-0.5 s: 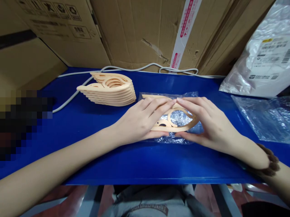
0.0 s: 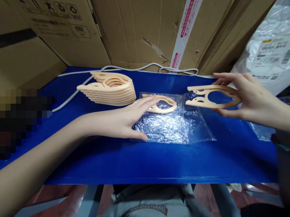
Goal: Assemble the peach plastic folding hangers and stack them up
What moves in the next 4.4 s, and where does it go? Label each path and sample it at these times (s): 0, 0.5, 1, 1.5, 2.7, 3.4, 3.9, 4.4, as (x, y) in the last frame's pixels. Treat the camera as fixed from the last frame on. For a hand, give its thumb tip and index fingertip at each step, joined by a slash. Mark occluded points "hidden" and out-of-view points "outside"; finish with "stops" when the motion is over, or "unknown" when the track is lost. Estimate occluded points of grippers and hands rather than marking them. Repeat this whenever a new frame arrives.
peach plastic folding hanger: (213, 97) (191, 121) (180, 124) (165, 126) (159, 126) stops
peach plastic folding hanger: (107, 82) (107, 82) (107, 82) (107, 82) (107, 82) (107, 82) (105, 79) (163, 109)
left hand: (150, 139)/(162, 98) (148, 140)/(158, 107) (150, 141)/(158, 106) (153, 139)/(158, 107) (118, 105)/(122, 67) (97, 94)/(102, 67) (100, 87)/(103, 64) (159, 121)/(166, 91)
right hand: (214, 108)/(213, 76) (198, 133)/(189, 111) (196, 131)/(185, 107) (187, 128)/(177, 101) (185, 127)/(178, 100) (180, 125)/(178, 100) (190, 112)/(182, 97) (190, 110)/(184, 89)

